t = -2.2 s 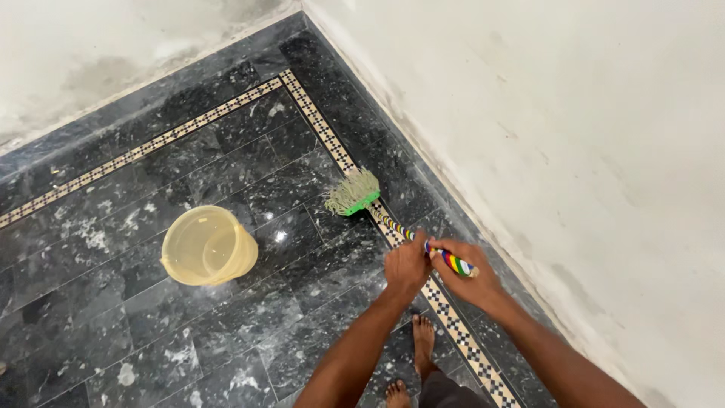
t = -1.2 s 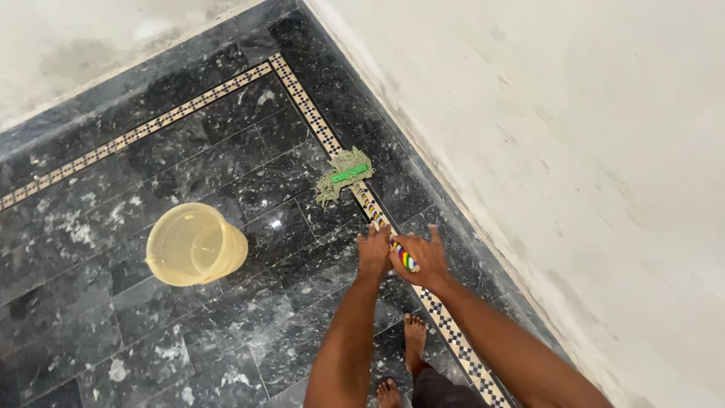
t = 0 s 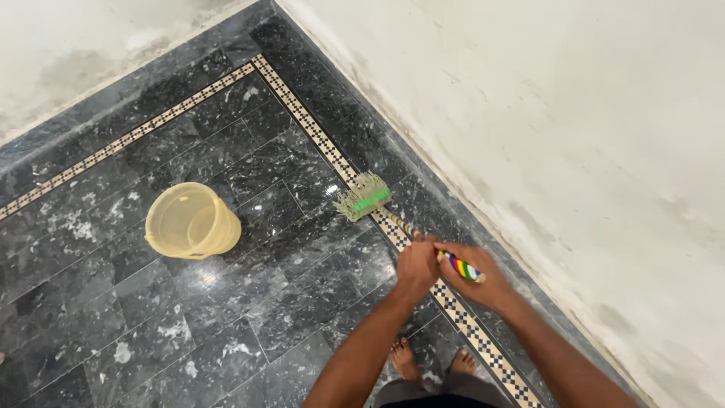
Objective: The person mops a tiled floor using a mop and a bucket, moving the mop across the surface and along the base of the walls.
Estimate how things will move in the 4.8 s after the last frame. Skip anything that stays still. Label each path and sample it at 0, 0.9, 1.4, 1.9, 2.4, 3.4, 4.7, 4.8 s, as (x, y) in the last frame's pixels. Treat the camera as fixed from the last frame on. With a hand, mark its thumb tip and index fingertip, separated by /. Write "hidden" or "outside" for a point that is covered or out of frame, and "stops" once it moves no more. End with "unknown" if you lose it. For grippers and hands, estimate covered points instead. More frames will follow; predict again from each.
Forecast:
green string mop with striped handle: (369, 202) (351, 157) (347, 128) (349, 128) (371, 156) (389, 183) (369, 109) (371, 109)
left hand: (441, 257)/(436, 247) (396, 212)/(386, 193) (385, 183)/(378, 166) (396, 193)/(389, 176) (428, 219)/(422, 209) (434, 228)/(431, 221) (410, 163)/(408, 150) (414, 166)/(412, 157)
right hand: (441, 261)/(437, 246) (389, 201)/(390, 187) (381, 179)/(383, 166) (389, 183)/(391, 172) (425, 212)/(426, 201) (433, 245)/(433, 228) (410, 169)/(413, 157) (412, 173)/(416, 161)

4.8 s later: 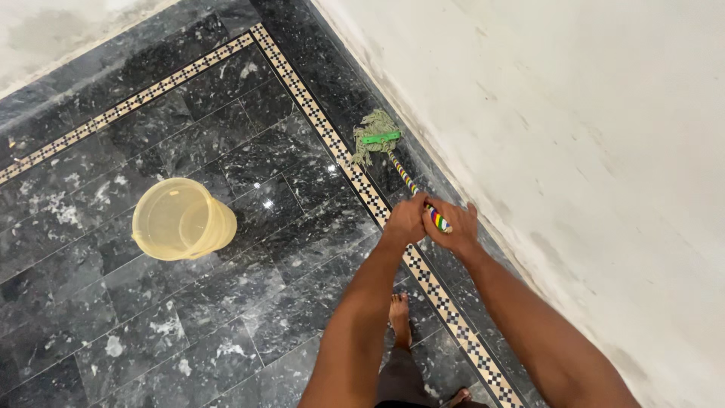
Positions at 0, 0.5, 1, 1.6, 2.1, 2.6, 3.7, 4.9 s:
green string mop with striped handle: (381, 139) (406, 195) (436, 266) (431, 237) (413, 197) (394, 147) (388, 219) (399, 300)
left hand: (429, 214)/(427, 202) (465, 282)/(461, 270) (520, 362)/(507, 338) (504, 343)/(505, 320) (469, 280)/(468, 266) (432, 228)/(432, 216) (433, 302)/(427, 285) (443, 393)/(436, 367)
right hand: (426, 220)/(430, 204) (463, 284)/(464, 266) (510, 363)/(508, 339) (507, 344)/(507, 325) (469, 284)/(472, 265) (437, 236)/(440, 216) (433, 302)/(435, 284) (437, 401)/(440, 378)

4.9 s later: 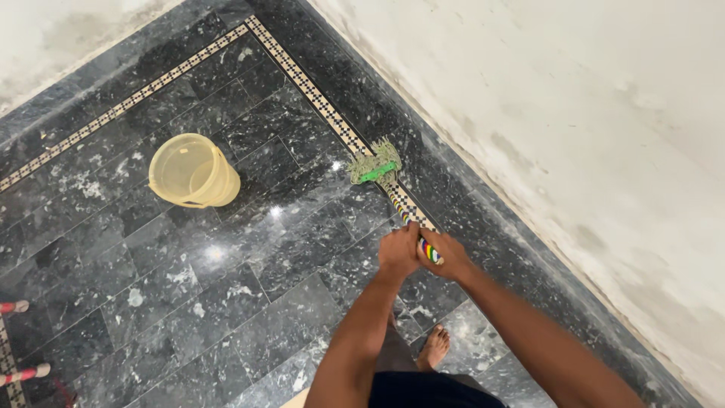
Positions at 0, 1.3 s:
green string mop with striped handle: (378, 172) (347, 115)
left hand: (424, 253)/(416, 231) (373, 198)/(372, 180)
right hand: (417, 250)/(418, 233) (372, 196)/(375, 180)

